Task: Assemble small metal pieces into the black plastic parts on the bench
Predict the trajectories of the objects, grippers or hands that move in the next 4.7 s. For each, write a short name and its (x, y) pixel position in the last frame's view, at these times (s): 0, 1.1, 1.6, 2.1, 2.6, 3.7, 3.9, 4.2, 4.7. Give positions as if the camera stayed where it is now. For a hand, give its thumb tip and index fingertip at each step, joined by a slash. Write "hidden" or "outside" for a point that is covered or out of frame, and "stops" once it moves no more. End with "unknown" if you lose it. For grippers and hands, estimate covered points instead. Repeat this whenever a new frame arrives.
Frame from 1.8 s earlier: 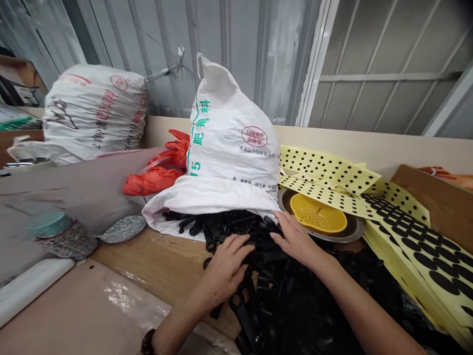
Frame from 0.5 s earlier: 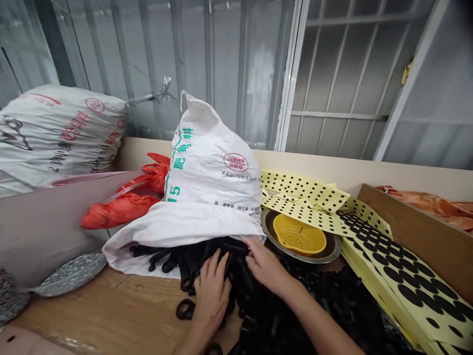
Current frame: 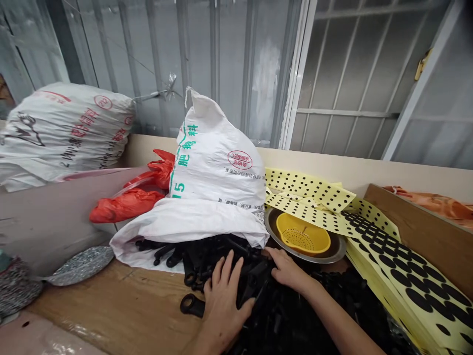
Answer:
pile of black plastic parts: (273, 306) (278, 311) (283, 317) (287, 314) (280, 309) (296, 328) (297, 349) outside (296, 344)
black plastic lever piece: hidden hidden (271, 260) (273, 260) (248, 233) hidden hidden hidden hidden
left hand: (240, 290)/(240, 257) (255, 271)/(264, 258) (269, 280)/(280, 277) (268, 258)/(272, 258) (245, 240)/(248, 235) (285, 264)/(282, 259) (270, 279)/(275, 275) outside outside
right hand: (263, 267)/(260, 253) (278, 278)/(278, 274) (281, 286)/(282, 282) (302, 269)/(299, 272) (279, 277)/(279, 274) (322, 283)/(310, 276) (322, 298)/(308, 289) (305, 344)/(293, 341) outside

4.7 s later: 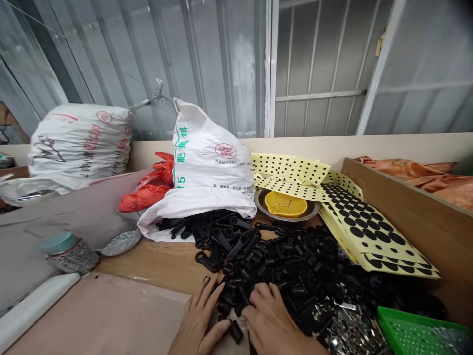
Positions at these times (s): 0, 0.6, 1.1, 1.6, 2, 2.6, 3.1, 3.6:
pile of black plastic parts: (270, 266) (269, 269) (248, 256) (244, 248) (238, 244) (253, 260) (263, 260) (267, 253)
left hand: (223, 317)/(223, 284) (207, 302)/(216, 284) (217, 295)/(221, 289) (226, 277)/(229, 278) (214, 229)/(216, 222) (227, 226)/(229, 216) (239, 282)/(247, 273) (251, 261)/(256, 254)
right hand: (249, 324)/(244, 322) (301, 249)/(287, 251) (277, 238)/(271, 239) (247, 223)/(244, 226) (237, 228)/(230, 216) (232, 243)/(226, 228) (233, 330)/(225, 322) (253, 308)/(247, 295)

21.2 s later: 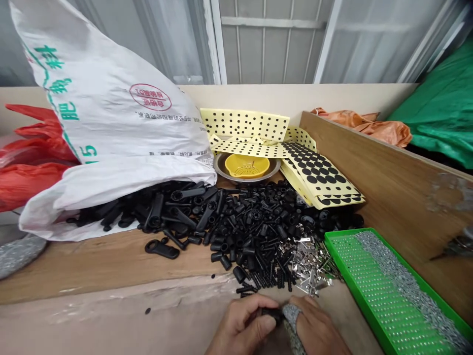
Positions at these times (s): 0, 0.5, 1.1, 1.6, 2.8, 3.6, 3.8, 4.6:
short black plastic cylinder: (271, 315) (274, 321) (272, 322) (288, 304) hidden hidden hidden hidden
short black plastic cylinder: hidden hidden hidden hidden (253, 286) (262, 298) stops
left hand: (275, 318)/(280, 314) (276, 333)/(284, 319) (278, 322)/(282, 325) (261, 303)/(264, 285) (256, 294)/(258, 284) (264, 302)/(268, 293) (261, 303)/(266, 292) (255, 297)/(261, 291)
right hand: (288, 339)/(287, 329) (273, 337)/(268, 322) (290, 343)/(279, 334) (331, 337)/(303, 305) (283, 299)/(264, 266) (296, 308)/(263, 279) (296, 322)/(262, 285) (279, 310)/(264, 290)

